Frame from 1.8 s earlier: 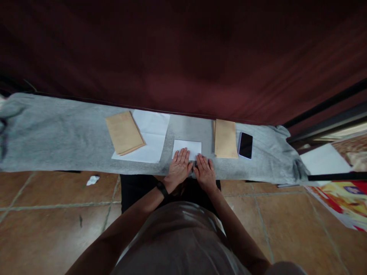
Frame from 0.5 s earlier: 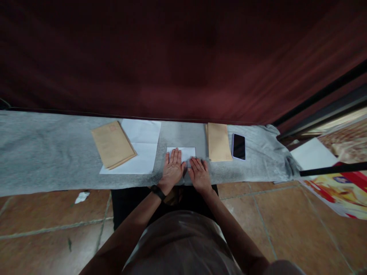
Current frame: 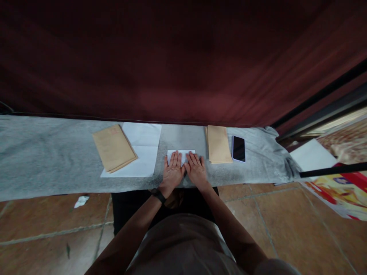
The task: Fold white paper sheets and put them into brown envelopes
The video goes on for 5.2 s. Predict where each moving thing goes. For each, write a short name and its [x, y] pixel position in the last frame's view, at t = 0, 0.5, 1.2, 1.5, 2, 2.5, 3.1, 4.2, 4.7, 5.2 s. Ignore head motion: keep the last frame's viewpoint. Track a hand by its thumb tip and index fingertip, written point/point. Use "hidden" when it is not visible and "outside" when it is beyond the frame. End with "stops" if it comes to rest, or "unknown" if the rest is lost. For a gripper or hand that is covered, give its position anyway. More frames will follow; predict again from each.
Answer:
left hand: [183, 166]/[181, 154] [185, 170]/[184, 159] [184, 176]/[183, 163] [180, 177]/[177, 163] [179, 176]/[177, 164] [187, 164]/[187, 154] [175, 157]/[175, 148] [172, 172]/[181, 170] [173, 168]/[181, 157] [179, 175]/[183, 163]
right hand: [186, 165]/[186, 155] [188, 165]/[189, 155] [188, 165]/[190, 155] [188, 165]/[190, 154] [187, 175]/[188, 163] [188, 174]/[188, 164] [188, 174]/[189, 163] [198, 174]/[197, 163] [184, 174]/[184, 162] [182, 173]/[181, 162]

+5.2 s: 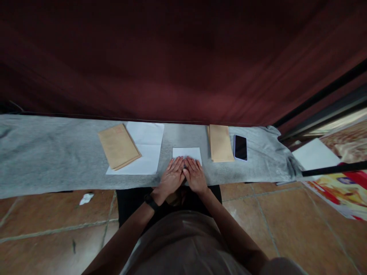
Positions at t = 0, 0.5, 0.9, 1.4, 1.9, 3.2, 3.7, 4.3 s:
left hand: [182, 173]/[185, 161] [183, 175]/[181, 162] [182, 175]/[178, 162] [189, 175]/[186, 161] [185, 173]/[186, 160] [186, 170]/[188, 158] [182, 167]/[181, 156] [183, 165]/[182, 153]
right hand: [184, 171]/[183, 160] [186, 172]/[188, 160] [192, 171]/[194, 160] [194, 171]/[196, 160] [185, 171]/[186, 160] [186, 166]/[185, 156] [189, 166]/[190, 155] [193, 165]/[194, 155]

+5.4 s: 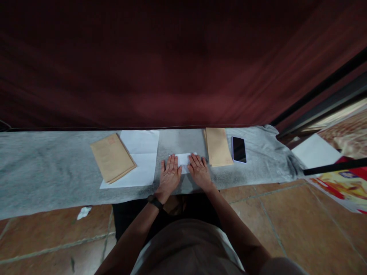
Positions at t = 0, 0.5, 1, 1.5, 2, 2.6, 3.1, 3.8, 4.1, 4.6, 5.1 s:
small folded white paper: [183, 163] [181, 164] [182, 164] [188, 158] [186, 161] [183, 165] stops
left hand: [180, 169]/[177, 158] [176, 162]/[176, 154] [176, 161]/[175, 157] [179, 156]/[179, 155] [176, 157]/[174, 156] [175, 161]/[170, 150] [174, 162]/[169, 150] [175, 161]/[170, 150] [174, 162]/[171, 151] [196, 181]/[192, 166] [189, 186]/[181, 170]
right hand: [189, 166]/[189, 157] [191, 167]/[191, 157] [191, 167]/[192, 157] [199, 163]/[205, 150] [200, 157]/[198, 155] [196, 161]/[197, 151] [173, 181]/[176, 167] [190, 176]/[193, 164] stops

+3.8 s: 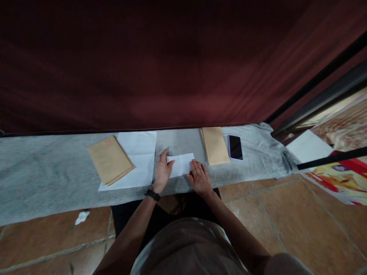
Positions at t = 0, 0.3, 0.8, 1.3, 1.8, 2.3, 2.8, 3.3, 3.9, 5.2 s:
left hand: [173, 161]/[168, 150] [172, 162]/[168, 151] [194, 179]/[190, 165] [188, 184]/[179, 169] [181, 182]/[175, 169] [184, 179]/[182, 167] [179, 179]/[180, 166] [176, 176]/[174, 163] [179, 173]/[180, 163] [178, 179]/[181, 171]
right hand: [189, 175]/[191, 163] [188, 175]/[191, 163] [191, 175]/[190, 163] [190, 175]/[191, 163] [189, 175]/[191, 164] [191, 175]/[189, 165] [183, 175]/[181, 165] [189, 176]/[189, 164] [182, 171]/[180, 161] [190, 167]/[191, 157]

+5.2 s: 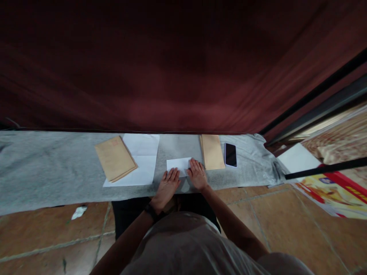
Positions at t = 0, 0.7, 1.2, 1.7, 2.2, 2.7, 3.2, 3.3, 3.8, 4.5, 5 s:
left hand: [177, 181]/[180, 173] [173, 179]/[181, 173] [170, 165]/[168, 166] [172, 169]/[172, 169] [172, 170]/[168, 165] [185, 184]/[179, 171] [186, 178]/[185, 168] [186, 177]/[186, 167] [180, 175]/[182, 164] [182, 180]/[180, 169] [181, 185]/[180, 173]
right hand: [189, 170]/[190, 161] [188, 177]/[187, 168] [194, 163]/[193, 166] [195, 166]/[195, 160] [180, 183]/[179, 172] [185, 182]/[185, 171] [191, 183]/[191, 172] [191, 182]/[191, 172] [183, 173]/[182, 164] [188, 172]/[190, 162] [182, 183]/[183, 172]

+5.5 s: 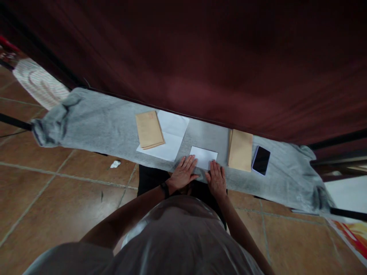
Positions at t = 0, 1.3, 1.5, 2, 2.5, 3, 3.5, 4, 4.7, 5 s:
small folded white paper: [203, 159] [205, 157] [206, 143] [205, 151] stops
left hand: [198, 176]/[198, 161] [198, 150]/[198, 150] [199, 144]/[195, 145] [201, 157]/[197, 157] [196, 156]/[195, 153] [203, 171]/[204, 159] [198, 170]/[198, 158] [203, 163]/[207, 154] [206, 154]/[211, 148] [200, 163]/[206, 154]
right hand: [207, 174]/[211, 163] [214, 170]/[216, 161] [219, 163]/[221, 157] [211, 159]/[209, 158] [205, 166]/[204, 158] [202, 170]/[201, 159] [205, 169]/[206, 159] [200, 167]/[200, 157] stops

